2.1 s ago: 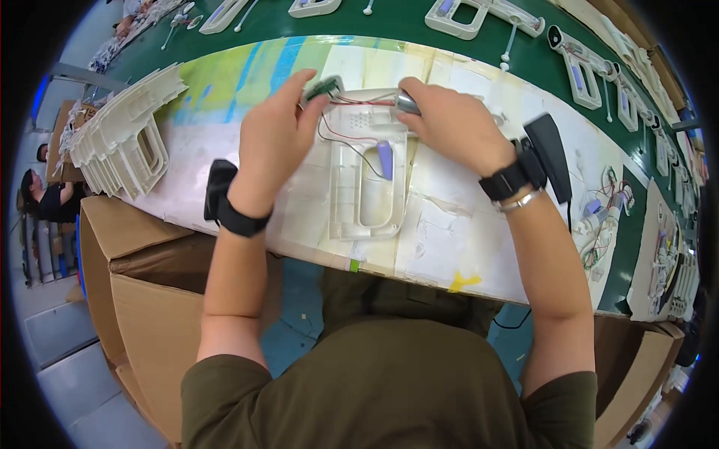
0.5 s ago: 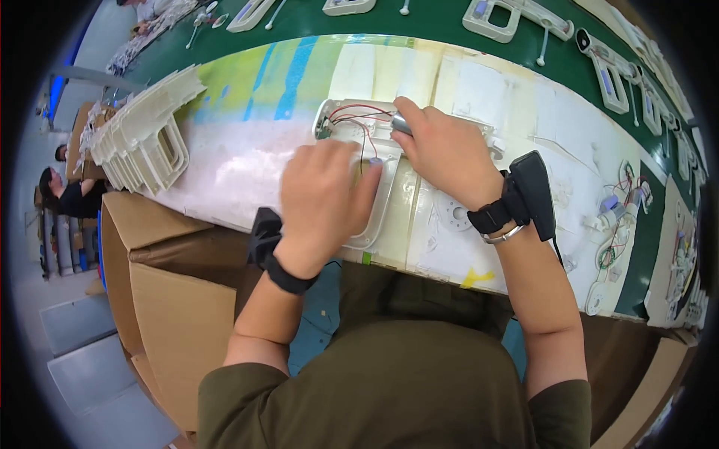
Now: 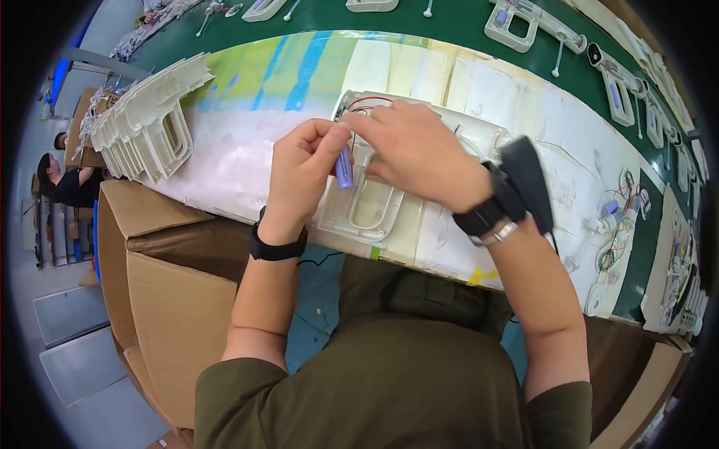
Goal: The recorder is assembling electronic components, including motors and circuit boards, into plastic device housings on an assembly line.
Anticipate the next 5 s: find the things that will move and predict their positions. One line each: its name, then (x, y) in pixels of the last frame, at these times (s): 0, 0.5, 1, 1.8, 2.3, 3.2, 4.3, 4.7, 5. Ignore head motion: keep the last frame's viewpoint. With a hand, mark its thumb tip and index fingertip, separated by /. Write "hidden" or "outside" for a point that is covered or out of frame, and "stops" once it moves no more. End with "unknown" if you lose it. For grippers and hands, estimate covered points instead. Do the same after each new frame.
white plastic water gun housing: (371, 180) (371, 180) (371, 180) (371, 180) (371, 180) (371, 180) (416, 164) stops
wired motor, battery and circuit board assembly: (371, 121) (364, 121) (364, 121) (430, 107) (386, 61) (420, 127) (417, 153) (419, 155) (425, 157)
left hand: (347, 137)/(346, 137) (358, 188)/(356, 164) (350, 180)/(362, 155) (493, 167)/(513, 160) outside (405, 119)/(415, 64) (402, 164)/(411, 112) (403, 164)/(410, 113) unknown
right hand: (368, 151)/(358, 127) (385, 140)/(382, 141) (383, 143)/(376, 141) (448, 221)/(456, 189) (503, 170)/(507, 173) (522, 112)/(538, 127) (513, 136)/(529, 150) (519, 133)/(534, 143) (522, 134)/(537, 144)

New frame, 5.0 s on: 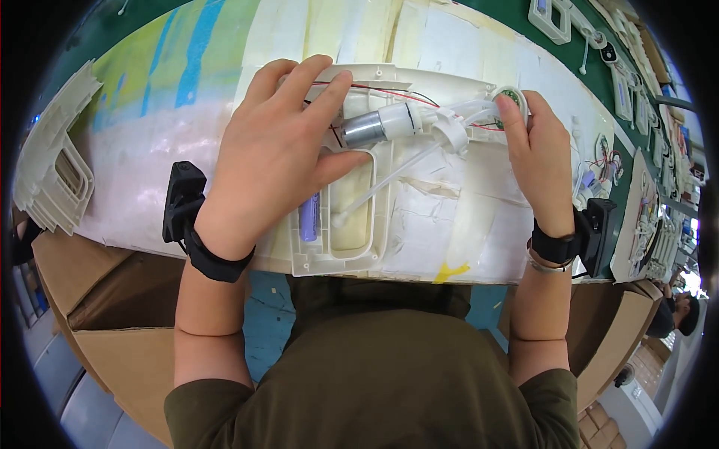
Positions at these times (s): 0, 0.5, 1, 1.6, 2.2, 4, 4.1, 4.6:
white plastic water gun housing: (359, 154) (363, 154) (368, 158) (368, 158) (368, 158) (370, 166) (370, 165) (397, 125)
wired motor, battery and circuit board assembly: (364, 129) (356, 133) (382, 120) (385, 125) (387, 119) (392, 127) (392, 125) (395, 84)
right hand: (495, 100)/(510, 110) (480, 109)/(503, 114) (483, 144)/(472, 122) (473, 164)/(466, 148) (400, 133)/(398, 95) (420, 161)/(428, 153) (420, 160)/(427, 152) (427, 121)/(436, 114)

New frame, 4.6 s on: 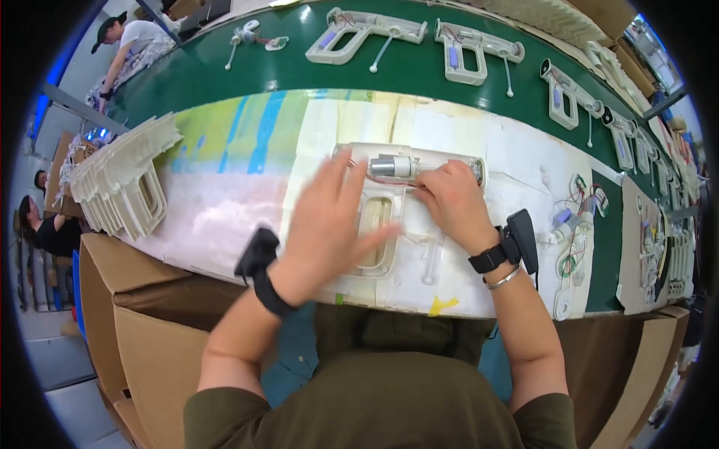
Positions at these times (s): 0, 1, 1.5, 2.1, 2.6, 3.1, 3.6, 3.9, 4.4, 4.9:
white plastic water gun housing: (388, 193) (200, 65) stops
wired motor, battery and circuit board assembly: (384, 166) (208, 52) (209, 51) (231, 43) stops
white plastic water gun housing: hidden hidden hidden (138, 153) (334, 190) (342, 184) (343, 192) stops
wired motor, battery and circuit board assembly: (252, 36) (252, 36) (252, 36) (252, 36) (279, 36) (265, 32) (480, 107) (495, 210) (437, 199) (441, 205)
left hand: (390, 225)/(362, 163) (193, 75)/(179, 72) (190, 62)/(176, 61) (171, 141)/(171, 126) (291, 39)/(305, 23) (268, 25)/(269, 17) outside (515, 127)/(531, 64) (501, 93)/(497, 78) (546, 66)/(518, 92)
right hand: (418, 193)/(422, 186) (408, 226)/(410, 212) (400, 231)/(403, 219) (388, 212)/(389, 195) (373, 211)/(378, 177) (377, 204)/(383, 174) (464, 155)/(530, 116) (525, 215)/(505, 197) (516, 236)/(511, 210) (476, 138)/(476, 120)

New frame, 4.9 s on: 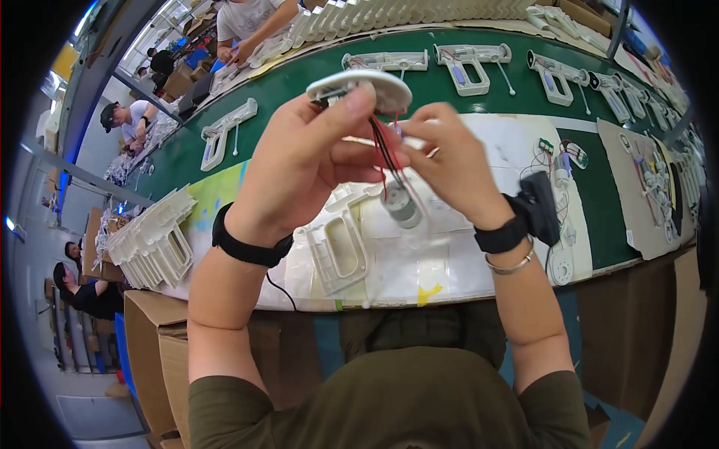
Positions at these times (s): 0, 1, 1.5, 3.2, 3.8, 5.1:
wired motor, battery and circuit board assembly: (400, 205) (371, 186) (364, 200) (354, 208) (354, 199) (334, 210)
left hand: (350, 85)/(381, 101) (292, 203)/(294, 203) (300, 214)/(287, 197) (340, 256)/(336, 254) (344, 254)/(337, 251) (321, 250)/(316, 236)
right hand: (387, 144)/(391, 130) (350, 201)/(354, 182) (347, 209)/(354, 195) (346, 223)/(341, 220) (338, 212)/(333, 203) (338, 214)/(332, 215)

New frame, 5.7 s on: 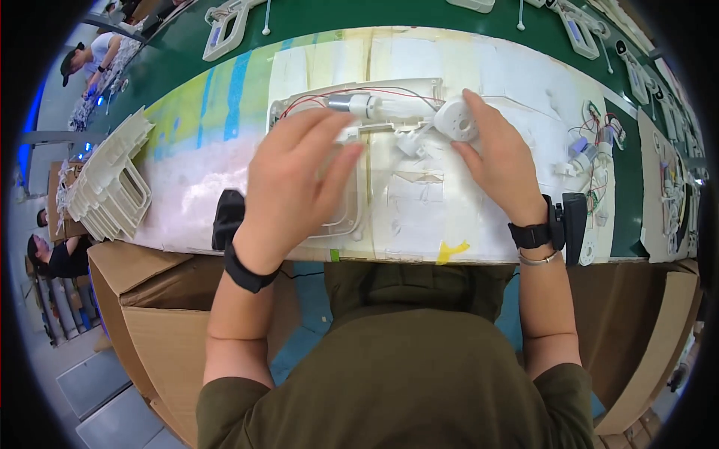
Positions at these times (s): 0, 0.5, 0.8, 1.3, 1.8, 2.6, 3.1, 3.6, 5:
wired motor, battery and circuit board assembly: (343, 103) (335, 106) (340, 105) (338, 109) (350, 110) (354, 126) (390, 117) (410, 114) (366, 118)
left hand: (347, 140)/(339, 110) (429, 121)/(421, 111) (416, 116)/(411, 111) (402, 110)/(396, 109) (336, 142)/(323, 87) (349, 163)/(328, 105) (389, 123)/(395, 115) (409, 122)/(405, 113) (348, 136)/(345, 133)
right hand: (452, 152)/(463, 99) (469, 63)/(453, 70) (431, 96)/(459, 110) (418, 111)/(433, 71) (447, 92)/(463, 108) (446, 108)/(470, 115) (426, 125)/(429, 111) (458, 110)/(447, 95) (393, 115)/(390, 95)

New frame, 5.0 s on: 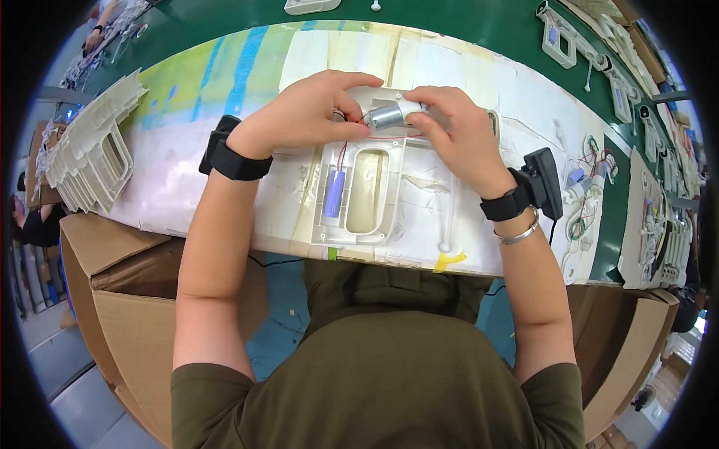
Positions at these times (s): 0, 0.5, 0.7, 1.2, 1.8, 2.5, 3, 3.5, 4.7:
white plastic water gun housing: (312, 4) (312, 4) (312, 4) (312, 4) (472, 6) outside outside outside hidden
white plastic water gun housing: (373, 146) (373, 146) (373, 146) (377, 153) (476, 2) (533, 16) stops
wired motor, battery and circuit board assembly: (386, 116) (383, 104) (380, 111) (402, 115) outside (537, 8) (537, 8) (537, 8) hidden
white plastic water gun housing: hidden hidden hidden hidden hidden hidden (110, 116) (258, 92) (568, 189)
wired motor, battery and circuit board assembly: (580, 184) (580, 184) (580, 184) (580, 184) (580, 184) (580, 184) (580, 184) (580, 184) (608, 181)
left hand: (362, 131)/(357, 127) (356, 131)/(347, 132) (359, 130)/(349, 122) (389, 129)/(402, 89) outside (212, 1)/outside (117, 111)/(111, 82) (243, 79)/(245, 30) (646, 131)/(654, 98)
right hand: (412, 118)/(412, 97) (407, 111)/(411, 92) (400, 122)/(406, 103) (424, 145)/(429, 139) (467, 151)/(472, 133) (449, 161)/(454, 152) (451, 181)/(461, 179) (600, 173)/(601, 170) (575, 183)/(577, 154)

